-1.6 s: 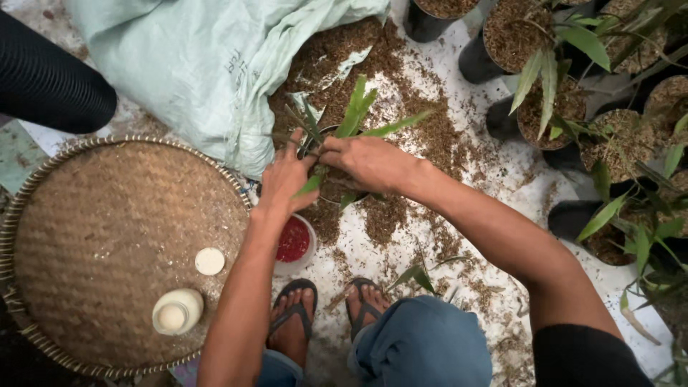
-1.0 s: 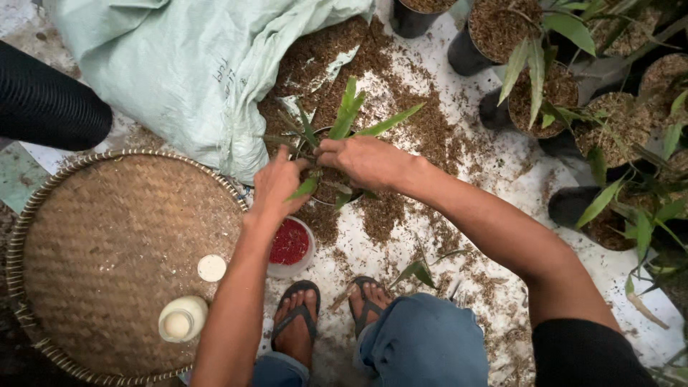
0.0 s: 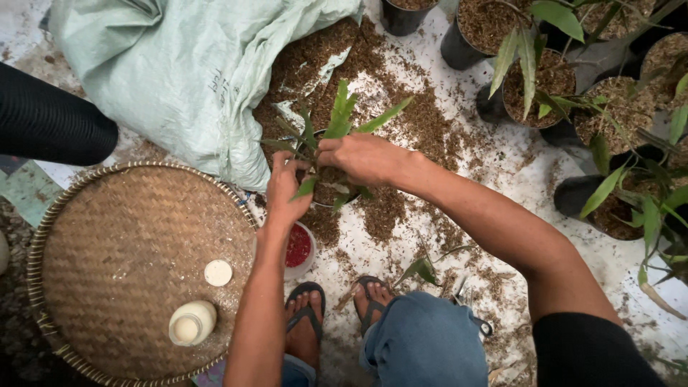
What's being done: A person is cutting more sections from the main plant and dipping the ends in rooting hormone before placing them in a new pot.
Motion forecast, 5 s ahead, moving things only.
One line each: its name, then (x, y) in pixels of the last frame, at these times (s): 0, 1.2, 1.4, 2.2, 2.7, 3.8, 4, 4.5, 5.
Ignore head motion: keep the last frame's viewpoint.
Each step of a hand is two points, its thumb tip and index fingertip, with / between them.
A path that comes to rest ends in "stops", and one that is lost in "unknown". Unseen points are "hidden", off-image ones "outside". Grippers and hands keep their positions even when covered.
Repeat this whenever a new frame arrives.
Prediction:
green leafy plant cuttings: (321, 145) (320, 144) (317, 142) (321, 154) (325, 149) (323, 171) (320, 172) stops
left hand: (312, 183)/(310, 176) (317, 206)/(311, 197) (324, 206)/(314, 202) (301, 184)/(292, 172) (310, 182)/(323, 128) (325, 179)/(325, 167) (326, 176)/(325, 167) (327, 172)/(324, 167) (333, 171)/(326, 142)
right hand: (350, 170)/(321, 173) (356, 171)/(325, 175) (352, 174)/(325, 177) (405, 183)/(370, 177) (374, 163)/(348, 157) (358, 144)/(331, 115) (359, 149)/(336, 147) (346, 148)/(329, 141) (359, 159)/(336, 165)

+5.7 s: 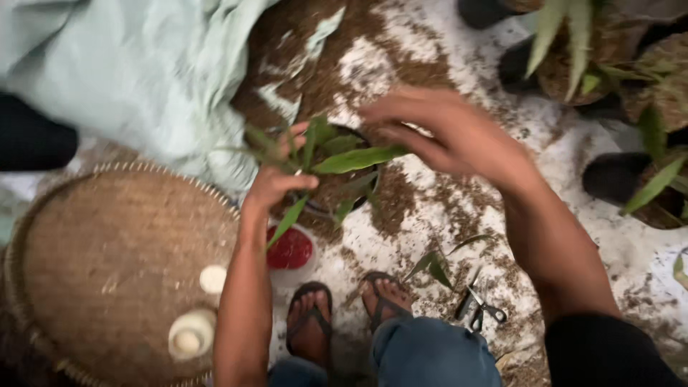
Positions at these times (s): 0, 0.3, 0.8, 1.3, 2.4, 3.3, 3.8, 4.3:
green leafy plant cuttings: (307, 169) (314, 171) (322, 172) (318, 182) (314, 179) (316, 167) (323, 150) (320, 150)
left hand: (325, 195)/(316, 142) (315, 200)/(312, 149) (320, 201)/(314, 146) (319, 202)/(308, 140) (299, 207)/(288, 168) (317, 209)/(292, 182) (300, 182)/(293, 152) (296, 175)/(292, 147)
right hand: (389, 134)/(363, 136) (322, 309)/(313, 307) (280, 284)/(290, 287) (280, 285)/(279, 278) (382, 196)/(379, 180) (404, 196)/(399, 185) (298, 271)/(292, 257) (317, 59)/(315, 29)

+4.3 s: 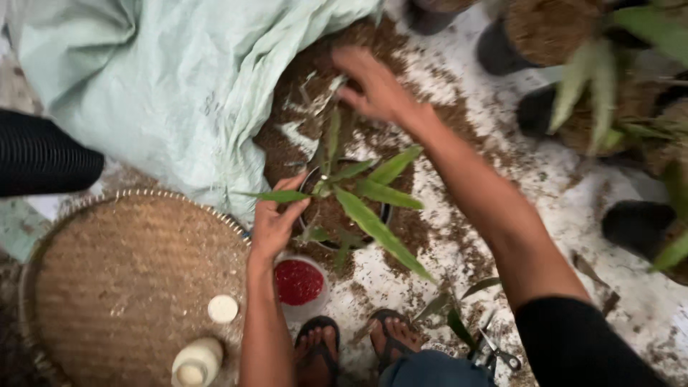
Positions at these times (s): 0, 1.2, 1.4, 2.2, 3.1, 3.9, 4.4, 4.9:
green leafy plant cuttings: (333, 186) (332, 176) (332, 176) (314, 166) (327, 177) stops
left hand: (308, 207)/(305, 179) (351, 246)/(351, 202) (354, 231)/(372, 202) (331, 188)/(332, 186) (332, 224)/(307, 200) (321, 233)/(302, 198) (317, 222)/(312, 196) (320, 223)/(322, 193)
right hand: (335, 97)/(334, 68) (264, 110)/(262, 94) (295, 78)/(290, 64) (376, 214)/(388, 173) (359, 229)/(346, 209) (339, 270)/(320, 244) (426, 155)/(416, 157) (361, 188)/(364, 173)

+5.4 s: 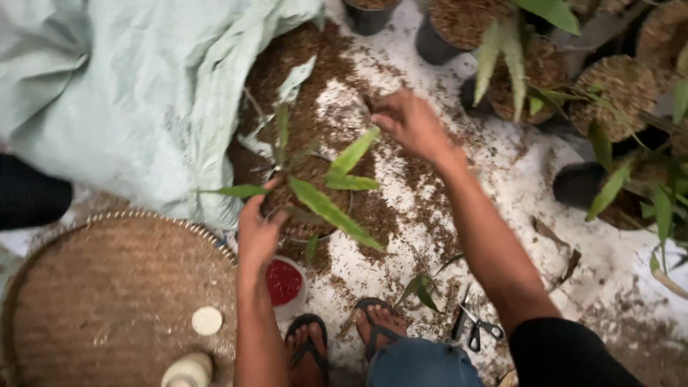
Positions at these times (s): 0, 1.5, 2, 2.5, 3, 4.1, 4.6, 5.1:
green leafy plant cuttings: (294, 177) (312, 181) stops
left hand: (294, 220)/(280, 189) (299, 216)/(300, 180) (286, 226)/(289, 166) (289, 236)/(288, 190) (289, 249)/(264, 201) (331, 221)/(291, 213) (356, 240)/(303, 218) (337, 219)/(296, 216)
right hand: (375, 128)/(379, 115) (303, 123)/(299, 143) (298, 169)/(290, 176) (345, 182)/(325, 177) (366, 201)/(363, 172) (371, 223)/(367, 219) (390, 213)/(393, 181) (359, 247)/(335, 220)

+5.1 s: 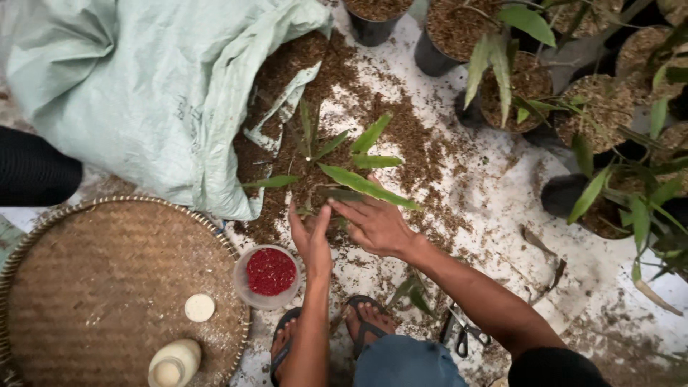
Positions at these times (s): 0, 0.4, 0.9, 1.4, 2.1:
left hand: (331, 206)/(293, 205) (336, 204)/(289, 202) (322, 203)/(281, 171) (323, 198)/(284, 178) (343, 207)/(296, 192)
right hand: (350, 233)/(329, 207) (364, 187)/(355, 164) (352, 160)/(338, 157) (358, 181)/(341, 169) (355, 198)/(364, 160)

